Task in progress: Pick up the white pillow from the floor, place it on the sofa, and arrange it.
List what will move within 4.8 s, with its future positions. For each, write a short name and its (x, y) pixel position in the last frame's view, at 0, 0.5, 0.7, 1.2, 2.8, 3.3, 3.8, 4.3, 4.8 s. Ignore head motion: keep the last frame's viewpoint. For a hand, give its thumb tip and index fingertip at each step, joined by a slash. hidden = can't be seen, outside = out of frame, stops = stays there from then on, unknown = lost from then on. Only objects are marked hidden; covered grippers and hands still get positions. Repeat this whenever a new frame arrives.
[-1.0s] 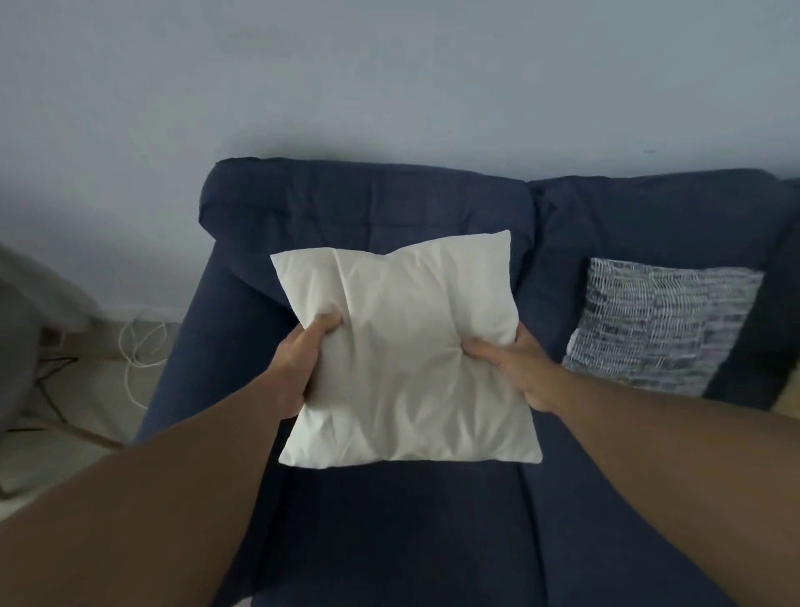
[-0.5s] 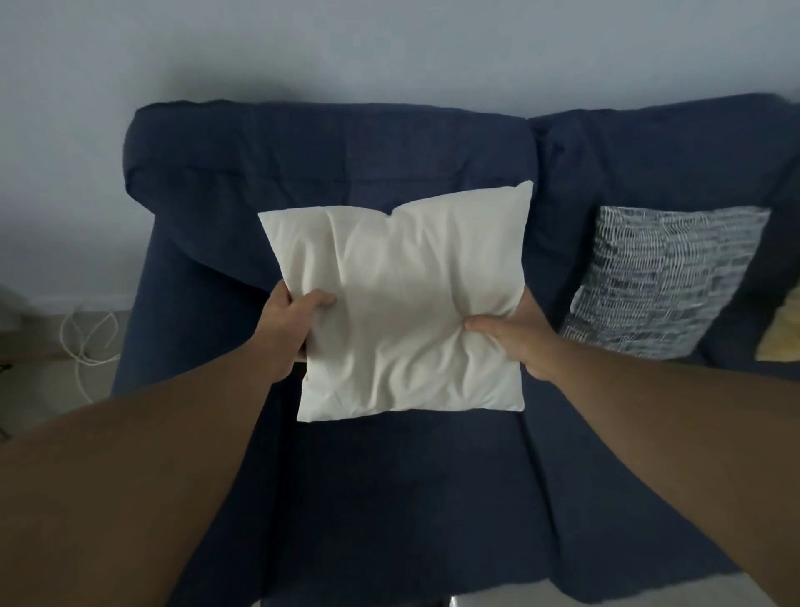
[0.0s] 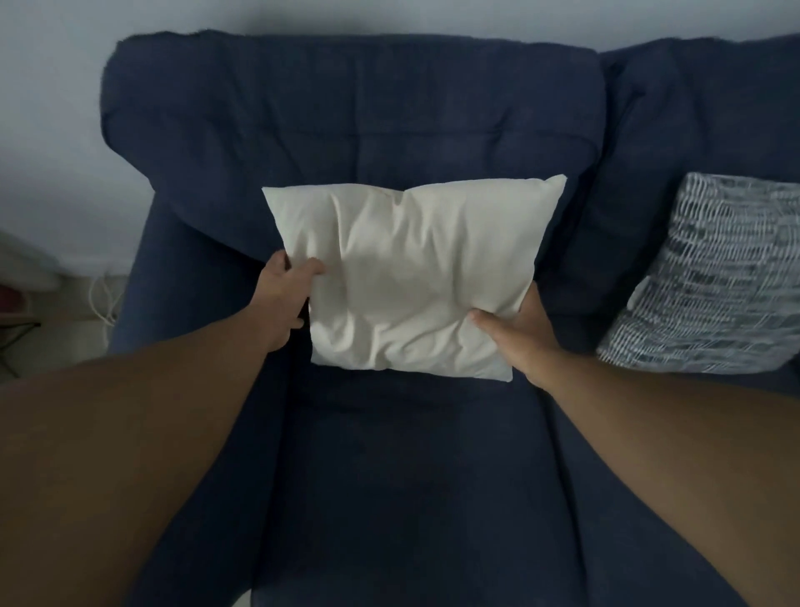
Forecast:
left hand: (326, 260)/(310, 254) (320, 238)/(311, 237) (302, 218)/(299, 224) (285, 165)/(291, 168) unknown
right hand: (467, 310)/(501, 273) (494, 292)/(502, 280) (492, 290)/(508, 270) (525, 213)/(535, 220) (507, 205)/(532, 199) (500, 203)/(514, 190) (512, 209)/(519, 209) (465, 299)/(490, 257) (500, 229)/(508, 192)

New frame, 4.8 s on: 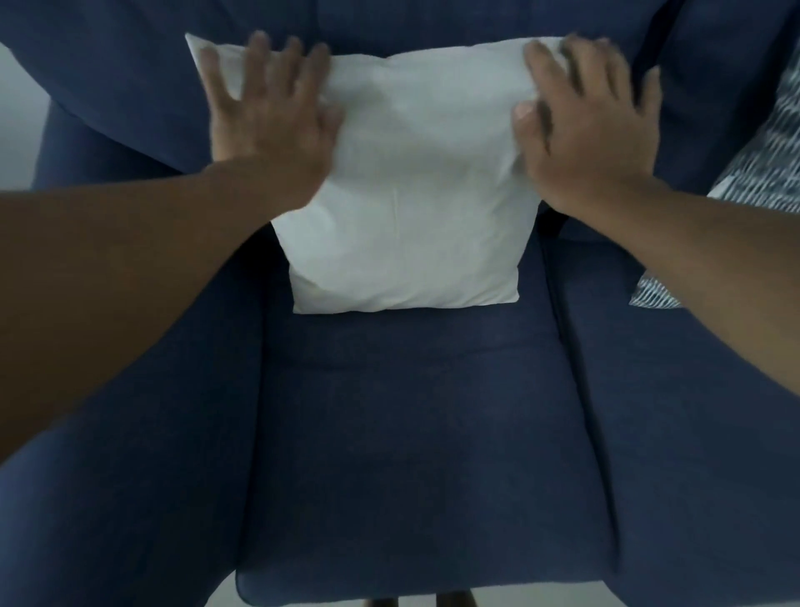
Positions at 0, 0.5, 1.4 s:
left hand: (326, 105)/(307, 46) (259, 211)/(279, 225) (384, 274)/(391, 210)
right hand: (536, 102)/(548, 44) (522, 254)/(512, 261) (454, 278)/(469, 207)

